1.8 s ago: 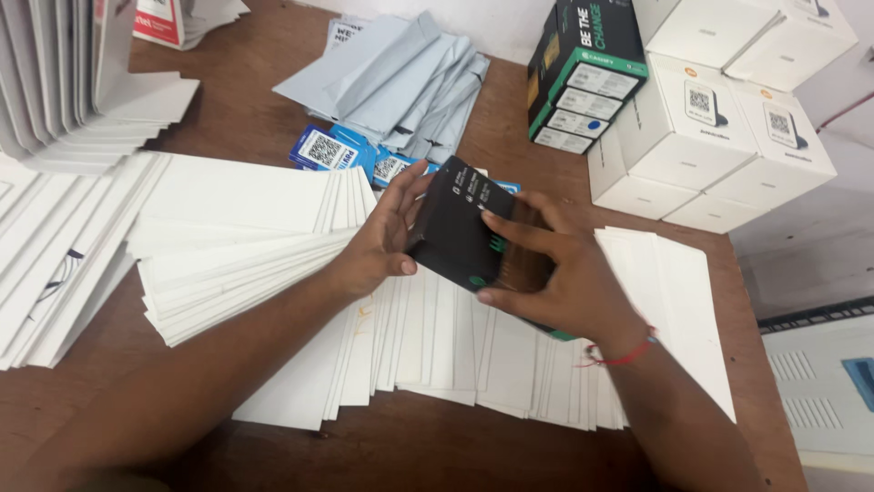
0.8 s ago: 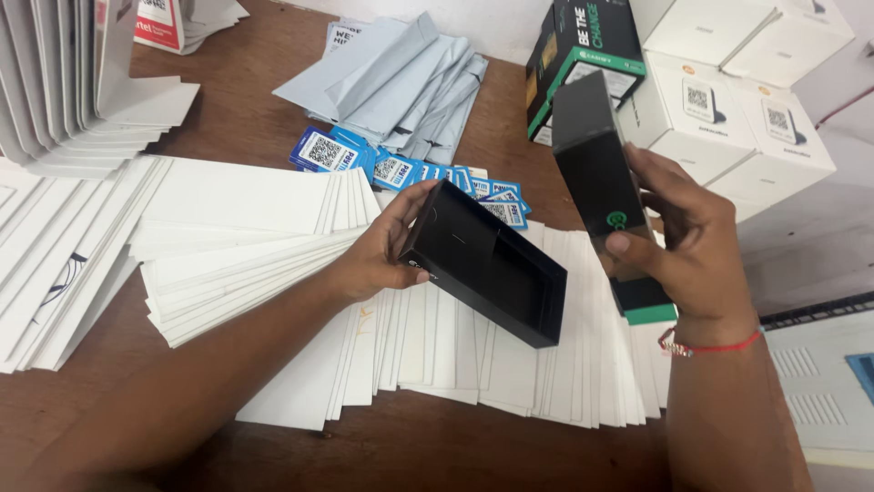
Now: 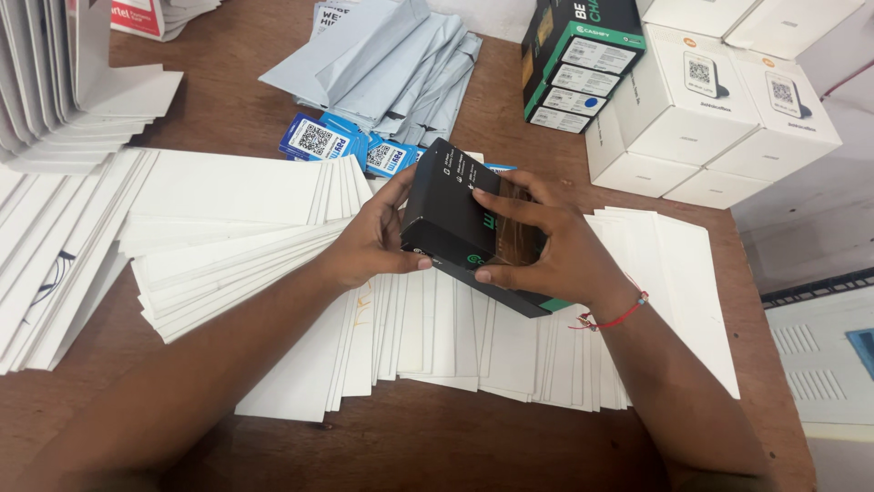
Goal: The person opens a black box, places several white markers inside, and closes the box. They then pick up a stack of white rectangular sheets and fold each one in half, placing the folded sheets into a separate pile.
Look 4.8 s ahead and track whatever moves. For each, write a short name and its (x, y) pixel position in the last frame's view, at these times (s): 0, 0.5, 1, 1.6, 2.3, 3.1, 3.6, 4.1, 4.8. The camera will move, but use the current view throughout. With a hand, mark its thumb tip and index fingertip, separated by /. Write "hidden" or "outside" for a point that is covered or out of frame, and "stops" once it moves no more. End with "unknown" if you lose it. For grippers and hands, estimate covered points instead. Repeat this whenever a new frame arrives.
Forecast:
black and green box lid: (485, 228) (481, 236) (466, 213) (446, 205) (432, 278) (635, 19) (609, 38) outside outside
left hand: (427, 263)/(430, 164) (420, 262)/(423, 166) (431, 232)/(421, 169) (459, 232)/(421, 175) (375, 192)/(413, 205) (409, 195)/(442, 211) (421, 213)/(443, 217) (422, 213)/(446, 213) (437, 211)/(442, 185)
right hand: (480, 285)/(476, 202) (482, 291)/(474, 211) (461, 277)/(466, 185) (493, 244)/(470, 219) (513, 294)/(553, 228) (673, 59)/(689, 16) (596, 92)/(641, 23) (591, 29)/outside (438, 197)/(457, 153)

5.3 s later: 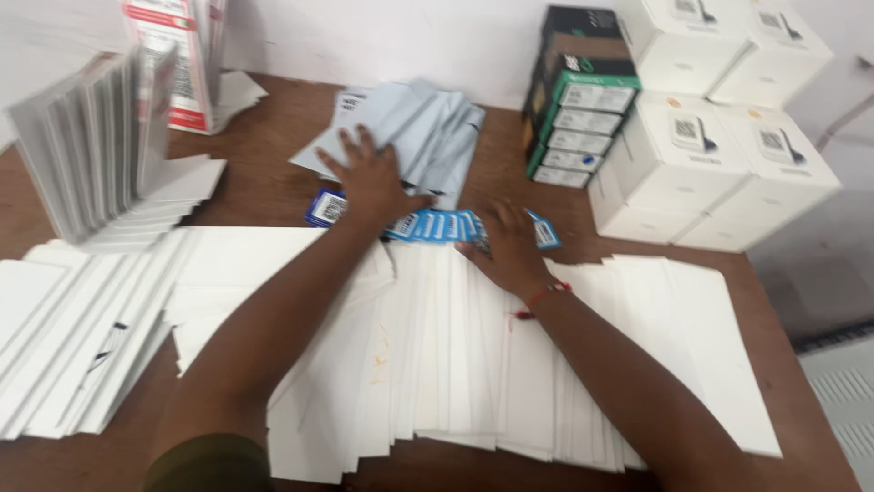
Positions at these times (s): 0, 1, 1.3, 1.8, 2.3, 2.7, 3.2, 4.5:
pile of grey mailer bags: (399, 137) (356, 127) (318, 120) (293, 116) (295, 126) stops
stack of QR code standees: (109, 157) (109, 157) (109, 157) (109, 157) (109, 157) (121, 157) (156, 172) (154, 150)
left hand: (429, 208)/(386, 146) (426, 176)/(399, 131) (385, 175)/(355, 128) (346, 170)/(329, 131) (131, 159)/(32, 108) (93, 218)/(91, 214) (193, 239)/(134, 198) (141, 169)/(141, 164)
right hand: (455, 248)/(474, 208) (461, 260)/(474, 222) (460, 260)/(472, 224) (461, 258)/(474, 224) (461, 260)/(475, 225) (459, 261)/(473, 225) (460, 242)/(467, 219) (449, 270)/(448, 248)

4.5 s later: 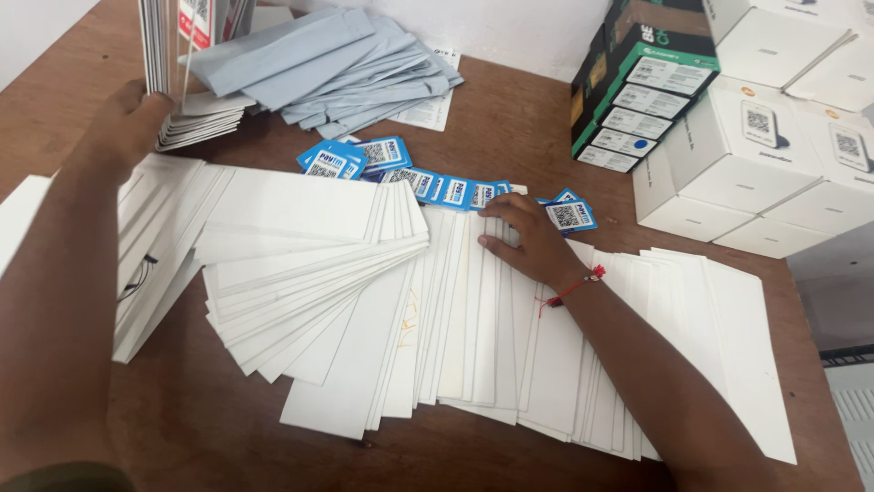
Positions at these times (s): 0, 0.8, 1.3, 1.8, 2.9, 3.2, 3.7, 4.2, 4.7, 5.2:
stack of QR code standees: (184, 75) (196, 93) (208, 114) stops
bunch of white envelopes: (311, 212) (311, 212) (360, 230) (330, 206) (328, 111) (418, 161) (431, 195) (384, 228) (429, 239) (438, 238)
long white envelope: hidden hidden hidden hidden hidden hidden hidden (753, 359) (762, 365) (769, 369)
right hand: (481, 242)/(482, 219) (479, 249)/(480, 223) (483, 248)/(484, 221) (484, 238)/(487, 209) (492, 224)/(507, 164) (437, 300)/(491, 165) (445, 300)/(471, 185) (442, 280)/(471, 185) (673, 261)/(676, 242) (728, 357)/(760, 347)

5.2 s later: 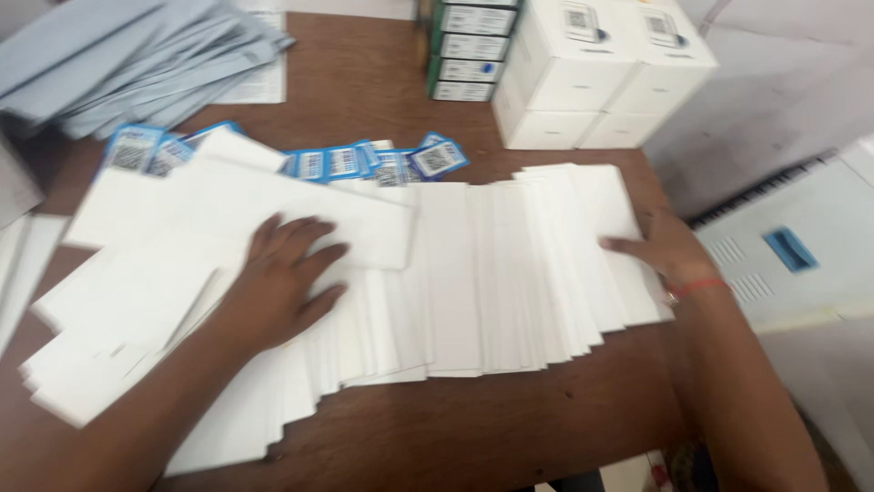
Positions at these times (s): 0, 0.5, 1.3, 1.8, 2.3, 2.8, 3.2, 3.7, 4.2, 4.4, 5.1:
bunch of white envelopes: (280, 212) (261, 209) stops
long white envelope: (631, 243) (626, 244) (464, 216) (374, 221) (391, 229) stops
long white envelope: hidden hidden hidden hidden hidden hidden hidden (560, 255) (562, 252) (572, 252) (543, 209)
left hand: (340, 290)/(342, 250) (334, 289)/(338, 250) (416, 225)/(431, 205) (340, 194)/(396, 193) (355, 199)/(408, 205) (348, 192)/(385, 194) (353, 195)/(382, 199) (356, 195)/(383, 198) (356, 193)/(382, 200) (357, 194)/(384, 201) (352, 187)/(393, 190)
right hand: (602, 243)/(627, 225) (627, 231)/(639, 231) (500, 210)/(501, 211) (516, 220)/(514, 217) (567, 229)/(594, 217) (567, 224)/(585, 223) (547, 240)/(577, 219) (546, 239)/(558, 243) (547, 238)/(543, 223) (549, 236)/(548, 223) (571, 198)/(562, 192)

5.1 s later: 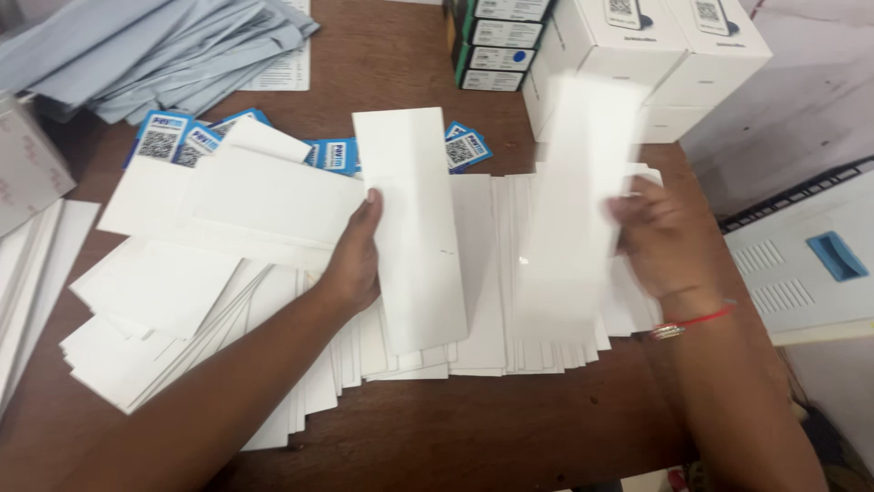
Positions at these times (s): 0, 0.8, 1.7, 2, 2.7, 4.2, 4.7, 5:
long white envelope: (576, 212) (415, 230) (413, 237) (412, 238) (411, 224) (411, 220) (394, 186) hidden
long white envelope: hidden hidden hidden hidden hidden (669, 176) (454, 215) (435, 237)
left hand: (376, 189)/(418, 189) (408, 211)/(421, 197) (410, 215)/(418, 205) (407, 212)/(418, 213) (399, 215)/(414, 207) (397, 216)/(412, 201) (408, 214)/(420, 201) (427, 231)/(433, 212)
right hand: (607, 201)/(597, 194) (446, 211)/(452, 204) (445, 220)/(453, 221) (445, 221)/(447, 231) (530, 188)/(539, 186) (693, 114)/(702, 113) (490, 163)/(483, 154) (464, 181)/(471, 151)

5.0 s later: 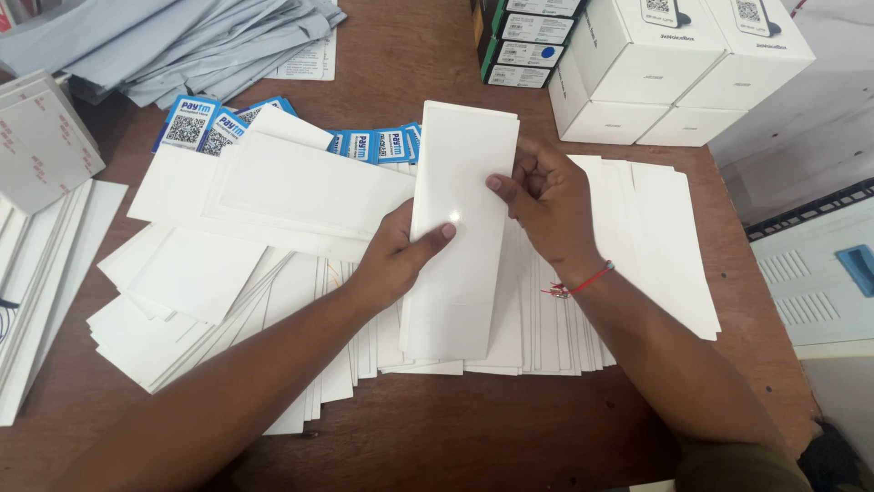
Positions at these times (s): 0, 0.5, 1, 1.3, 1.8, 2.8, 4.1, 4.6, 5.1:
long white envelope: (459, 232) (453, 215) (433, 205) (433, 206) (435, 211) (431, 217) hidden hidden hidden
long white envelope: (599, 248) (599, 248) (599, 248) (599, 248) (588, 244) (572, 189) (475, 207) (446, 157) (417, 159)
left hand: (452, 226)/(458, 208) (448, 221)/(449, 203) (431, 206)/(433, 193) (431, 207)/(432, 194) (434, 208)/(435, 195) (424, 203)/(432, 196) (456, 247)/(451, 219) (435, 216)/(429, 200) (420, 193)/(407, 166)
right hand: (492, 177)/(500, 148) (519, 161)/(517, 151) (594, 202)/(621, 184) (588, 202)/(611, 181) (550, 171)/(586, 138) (673, 92)/(692, 80) (472, 236)/(474, 191) (471, 216)/(463, 181) (594, 240)/(639, 199)

